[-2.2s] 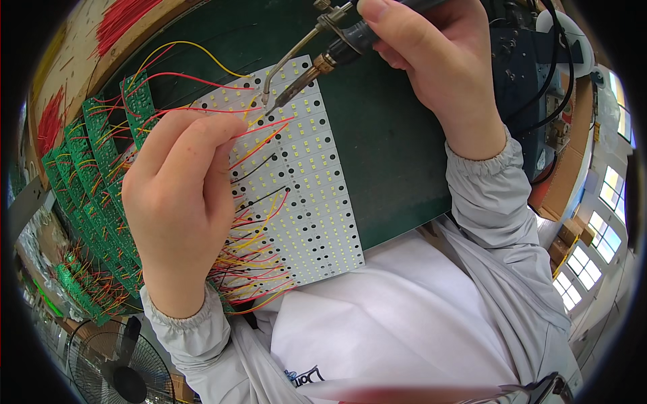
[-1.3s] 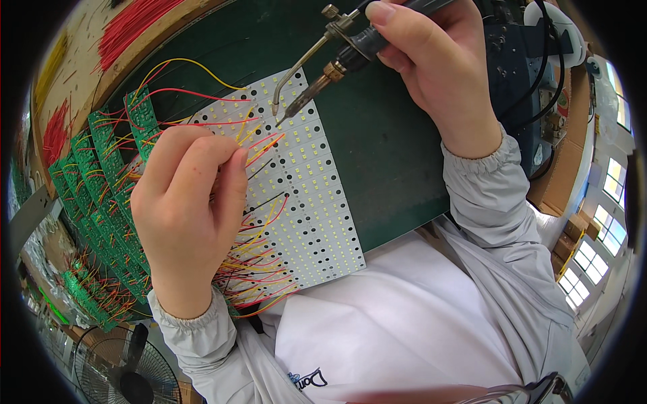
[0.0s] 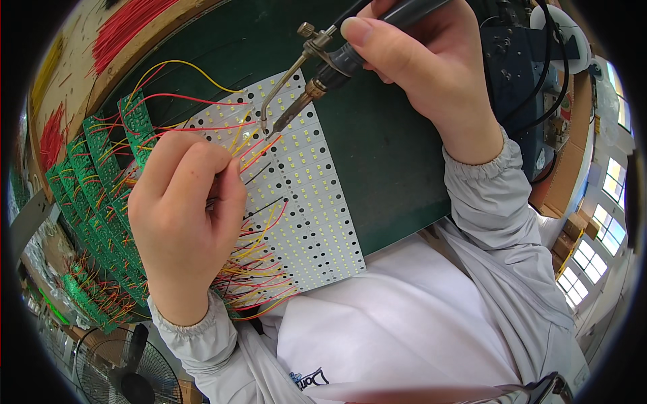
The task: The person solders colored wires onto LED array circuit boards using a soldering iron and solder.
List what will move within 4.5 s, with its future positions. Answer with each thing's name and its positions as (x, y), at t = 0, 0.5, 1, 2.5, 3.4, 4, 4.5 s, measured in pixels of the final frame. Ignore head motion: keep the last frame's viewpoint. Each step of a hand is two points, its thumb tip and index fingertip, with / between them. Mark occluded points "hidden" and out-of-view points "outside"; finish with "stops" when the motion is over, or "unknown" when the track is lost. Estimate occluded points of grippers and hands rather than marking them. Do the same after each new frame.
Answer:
soldering iron with solder feed tube: (344, 63) (358, 47) (358, 44) (342, 64) (361, 49) (360, 47) (366, 48)
left hand: (224, 165)/(221, 166) (220, 166)/(218, 168) (214, 162)/(214, 156) (244, 153)/(241, 146) (174, 236)/(165, 227) (202, 196)/(198, 194) (211, 202)/(208, 199)
right hand: (343, 39)/(362, 4) (373, 9)/outside (363, 7)/(385, 0) (341, 35)/(362, 4) (376, 8)/(396, 2) (360, 8)/(383, 9) (385, 4)/(396, 7)

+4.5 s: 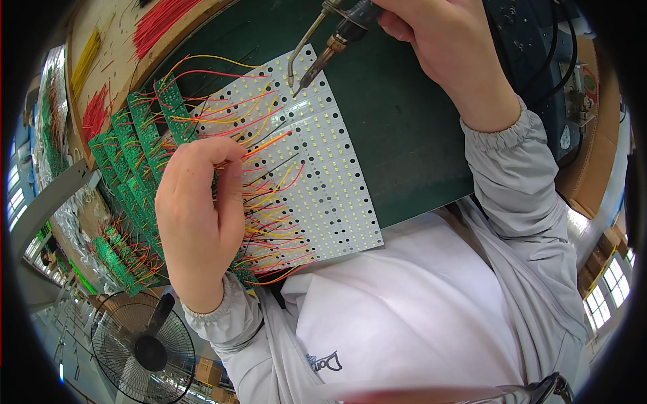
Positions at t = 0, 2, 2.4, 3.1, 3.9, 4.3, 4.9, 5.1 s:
soldering iron with solder feed tube: (357, 22) (344, 43) (357, 29) (356, 46) (342, 52) (346, 50) stops
left hand: (235, 163)/(231, 159) (239, 148)/(239, 142) (246, 145)/(243, 141) (240, 144)/(242, 139) stops
right hand: outside (338, 13)/outside outside (351, 19)/outside (337, 29)/outside stops

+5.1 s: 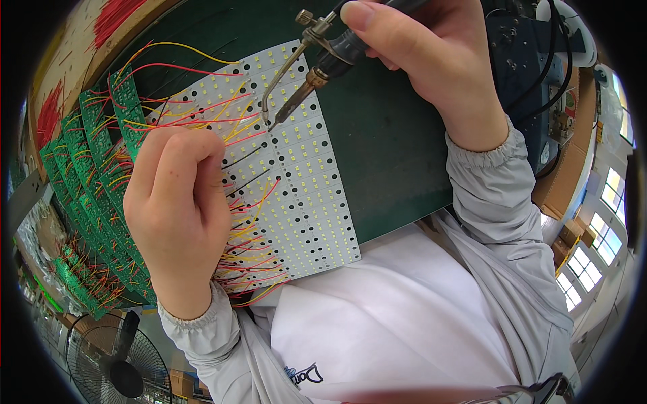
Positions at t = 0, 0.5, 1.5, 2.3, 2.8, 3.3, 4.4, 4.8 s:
soldering iron with solder feed tube: (345, 52) (360, 33) (355, 33) (358, 26) (358, 26) (357, 33) (378, 50) (380, 58)
left hand: (204, 156)/(211, 150) (204, 158)/(208, 151) (188, 214)/(178, 208) (234, 196)/(223, 189) (242, 196)/(243, 182) (137, 232)/(119, 230) (102, 297)/(138, 255) (236, 170)/(225, 164)
right hand: (343, 23)/outside outside outside outside outside outside (391, 6)/outside (386, 15)/outside

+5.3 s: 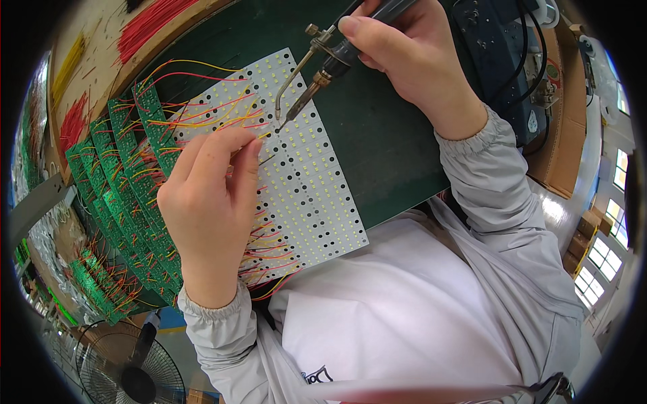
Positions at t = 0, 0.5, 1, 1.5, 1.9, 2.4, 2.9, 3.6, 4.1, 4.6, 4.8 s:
soldering iron with solder feed tube: (344, 56) (334, 59) (331, 58) (345, 47) (364, 60) (361, 58) (349, 70) (339, 71) (345, 67) (340, 60) (338, 60)
left hand: (253, 143)/(245, 138) (250, 138)/(244, 134) (251, 136)/(245, 132) (250, 138)/(245, 136) (269, 201)/(252, 185) (256, 186)/(250, 180) (255, 152)/(250, 148) (254, 150)/(251, 146) (256, 152)/(253, 146) (254, 141)/(251, 129) (256, 136)/(254, 127)
right hand: (338, 28)/(358, 13) (333, 33)/(350, 14) (327, 35)/(346, 14) (347, 16)/(361, 6) (366, 27)/(380, 16) (364, 24)/(378, 14) (346, 48)/(365, 21) (335, 50)/(353, 24) (344, 39)/(360, 19) (341, 35)/(358, 16) (338, 36)/(357, 18)

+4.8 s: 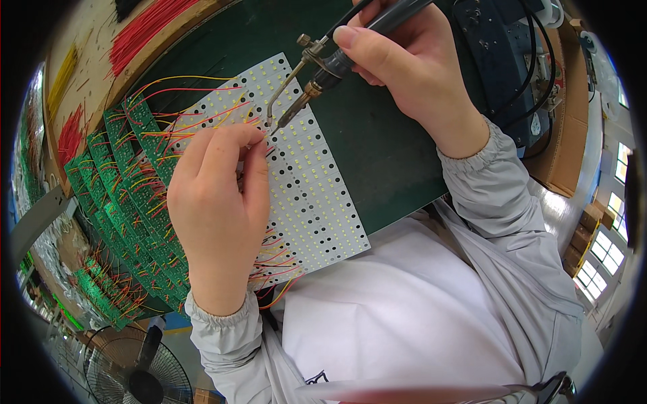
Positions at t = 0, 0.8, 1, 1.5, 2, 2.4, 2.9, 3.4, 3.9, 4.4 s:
soldering iron with solder feed tube: (336, 67) (337, 66) (337, 63) (351, 53) (352, 50) (353, 52) (354, 50) (355, 52) (353, 49) (358, 46)
green circuit board strip with colored wires: (157, 151) (157, 151) (157, 151) (165, 166) (145, 159) (149, 149) (150, 153) (151, 155) (153, 162) (145, 146)
left hand: (253, 147)/(251, 138) (255, 147)/(253, 139) (252, 148)/(249, 141) (141, 197)/(151, 202) (138, 176)/(144, 188) (142, 158)/(141, 176) (179, 190)/(163, 189) (196, 192)/(190, 193) (170, 183)/(157, 194) (151, 182)/(149, 183)
right hand: (335, 41)/(355, 20) (337, 38)/(358, 21) (338, 29)/(358, 15) (355, 18)/(374, 8) (355, 16)/(375, 11) (358, 14)/(375, 12) (357, 14)/(374, 12) (360, 15)/(376, 10) (357, 14)/(374, 13) (357, 14)/(369, 8)

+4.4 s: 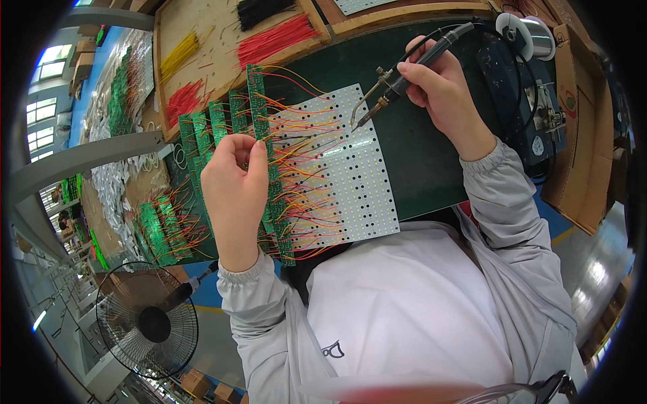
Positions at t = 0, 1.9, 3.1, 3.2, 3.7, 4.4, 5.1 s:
green circuit board strip with colored wires: hidden (108, 249) (204, 235) (223, 241) (288, 216) (293, 214) (278, 224)
left hand: (256, 145)/(252, 147) (100, 256)/(96, 254) (209, 225)/(208, 236) (224, 232)/(225, 244) (278, 238)/(292, 237) (283, 195)/(265, 191) (266, 194)/(249, 186)

